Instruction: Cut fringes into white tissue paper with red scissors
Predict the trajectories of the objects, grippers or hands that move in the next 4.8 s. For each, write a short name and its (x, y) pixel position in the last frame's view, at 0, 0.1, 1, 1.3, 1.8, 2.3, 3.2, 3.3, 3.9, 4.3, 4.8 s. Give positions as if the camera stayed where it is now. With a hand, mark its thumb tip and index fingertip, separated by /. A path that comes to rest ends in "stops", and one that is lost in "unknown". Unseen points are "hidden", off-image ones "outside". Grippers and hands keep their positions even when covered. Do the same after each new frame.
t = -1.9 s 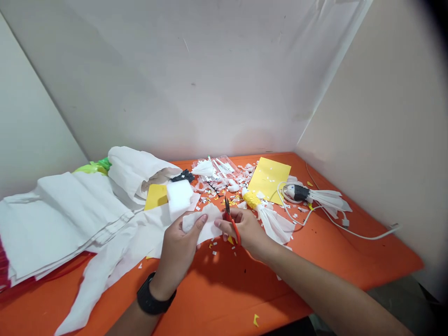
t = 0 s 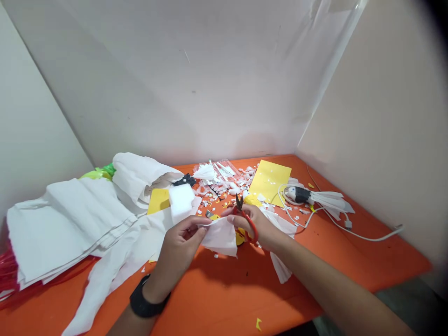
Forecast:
red-handled scissors: (244, 218) (246, 216) (241, 227) (243, 220) (241, 222) (241, 222) (240, 226) (239, 228) (239, 225) (237, 226) (233, 237)
small white tissue piece: (220, 236) (220, 239) (223, 244) (222, 240) (220, 243) (219, 244) (218, 246) (214, 243) (214, 243) (218, 248) (216, 249)
left hand: (208, 227)/(210, 225) (209, 232)/(213, 230) (215, 236)/(217, 238) (213, 234)/(211, 216) (212, 224)/(213, 226) (218, 229)/(214, 226) (218, 231)/(219, 230) (214, 228)/(214, 222) (197, 215)/(198, 216) (208, 221)/(209, 225) (207, 222)/(208, 227)
right hand: (226, 221)/(224, 217) (229, 217)/(224, 216) (223, 239)/(225, 233) (224, 233)/(228, 225) (223, 240)/(226, 229) (223, 235)/(227, 231) (223, 244)/(226, 234) (222, 248)/(227, 236) (221, 241)/(228, 233) (219, 237)/(217, 226) (216, 260)/(224, 251)

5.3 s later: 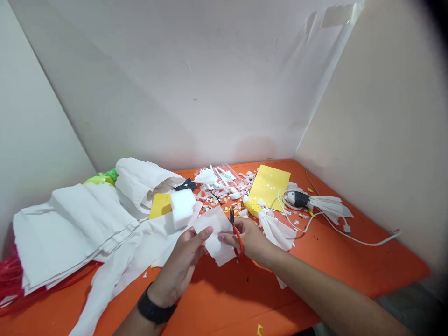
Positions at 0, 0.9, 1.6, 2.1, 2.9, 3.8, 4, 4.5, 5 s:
red-handled scissors: (236, 231) (237, 230) (244, 222) (237, 228) (236, 241) (243, 221) (243, 223) (241, 226) (239, 228)
small white tissue piece: (216, 234) (212, 261) (213, 252) (212, 254) (196, 231) (216, 252) (218, 249) (216, 250) (218, 247)
left hand: (213, 224)/(217, 222) (227, 240)/(226, 241) (220, 232)/(221, 235) (222, 236)/(223, 235) (202, 219)/(201, 219) (214, 228)/(224, 233) (217, 230)/(222, 228) (214, 227)/(219, 225) (212, 227)/(214, 222)
right hand: (217, 243)/(218, 238) (219, 233)/(224, 232) (226, 220)/(229, 222) (219, 230)/(226, 232) (218, 248)/(226, 253) (228, 221)/(236, 233) (227, 226)/(236, 236) (222, 232)/(231, 233) (220, 238)/(228, 233)

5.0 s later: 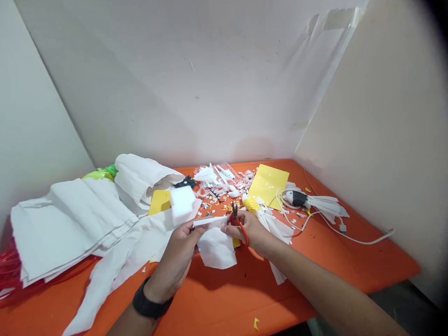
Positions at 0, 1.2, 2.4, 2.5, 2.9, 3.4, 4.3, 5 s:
red-handled scissors: (238, 224) (236, 232) (240, 229) (239, 228) (250, 217) (243, 230) (244, 226) (246, 225)
small white tissue piece: (216, 243) (207, 234) (215, 252) (215, 249) (215, 244) (221, 251) (222, 247) (219, 247)
left hand: (211, 223)/(213, 218) (205, 219)/(208, 213) (210, 228)/(211, 220) (210, 232)/(214, 224) (208, 236)/(215, 231) (213, 241)/(222, 241) (224, 231)/(223, 233) (218, 228)/(217, 230)
right hand: (219, 234)/(227, 229) (218, 241)/(224, 239) (220, 234)/(225, 229) (220, 239)/(221, 231) (234, 220)/(227, 222) (226, 243)/(228, 238) (228, 236)/(232, 234) (233, 234)/(232, 233)

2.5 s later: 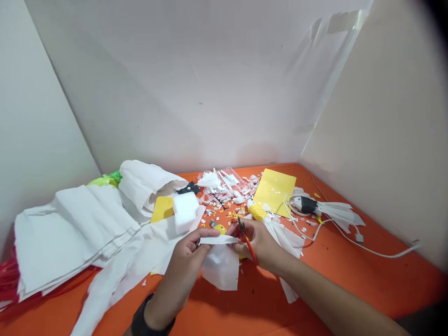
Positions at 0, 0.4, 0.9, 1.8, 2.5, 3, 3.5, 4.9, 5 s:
red-handled scissors: (246, 240) (258, 227) (251, 242) (252, 237) (253, 235) (252, 239) (251, 245) (258, 220) (257, 228)
small white tissue piece: (221, 261) (220, 256) (228, 264) (229, 260) (225, 259) (225, 267) (226, 266) (27, 216) outside
left hand: (215, 244)/(218, 234) (213, 248)/(220, 243) (218, 254)/(228, 253) (230, 243)/(228, 245) (223, 239)/(222, 241) (225, 246)/(226, 247) (228, 249)/(227, 250) unknown
right hand: (225, 252)/(227, 243) (241, 231)/(233, 233) (232, 257)/(235, 251) (234, 249)/(239, 246) (239, 246)/(238, 244) (233, 255)/(236, 249) (233, 260)/(234, 254) (241, 222)/(245, 225) (238, 229)/(243, 230)

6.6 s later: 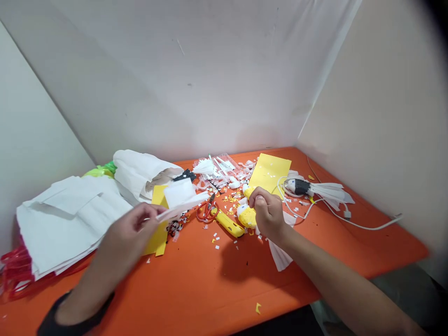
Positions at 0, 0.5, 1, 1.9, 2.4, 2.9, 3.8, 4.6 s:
large white tissue sheet with a long tail: (171, 211) (219, 215) (204, 234) (218, 242) (187, 243) (157, 245) (138, 240) (186, 248)
left hand: (160, 220)/(156, 224) (181, 195)/(185, 191) (167, 196)/(166, 197) (186, 243)/(185, 228) unknown
right hand: (257, 199)/(252, 208) (235, 206)/(225, 200) unknown

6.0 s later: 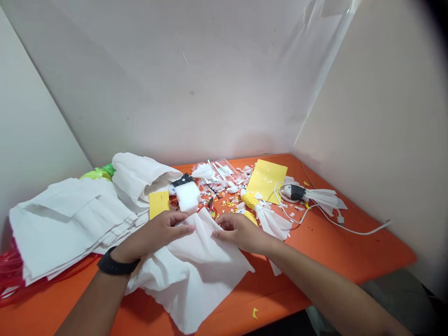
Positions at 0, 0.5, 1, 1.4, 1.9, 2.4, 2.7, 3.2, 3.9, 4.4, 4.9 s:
red-handled scissors: (210, 204) (210, 204) (210, 204) (204, 215) (233, 186) (249, 187) (252, 187) (259, 182) (256, 215) (251, 218) (260, 206)
large white tissue sheet with a long tail: (193, 269) (196, 271) (195, 278) (201, 283) (202, 281) (213, 265) (215, 265) (219, 267) (224, 270) (216, 256) (221, 240)
left hand: (195, 227)/(193, 231) (179, 243)/(182, 235) (200, 241)/(196, 240) (208, 251)/(202, 253) (210, 232)/(201, 237) (227, 217)/(215, 221) (227, 217)/(215, 222) (234, 216)/(222, 222) (238, 227)/(228, 227) (229, 211)/(225, 210) (228, 209)/(216, 188)
right hand: (212, 235)/(215, 233) (214, 230)/(217, 232) (222, 213)/(222, 219) (211, 218)/(209, 216) (234, 190)/(235, 188) (258, 186)/(255, 194) (252, 189)/(248, 205) (251, 197)/(247, 188) (239, 225)/(247, 228) (236, 230)/(246, 234) (245, 208)/(248, 212)

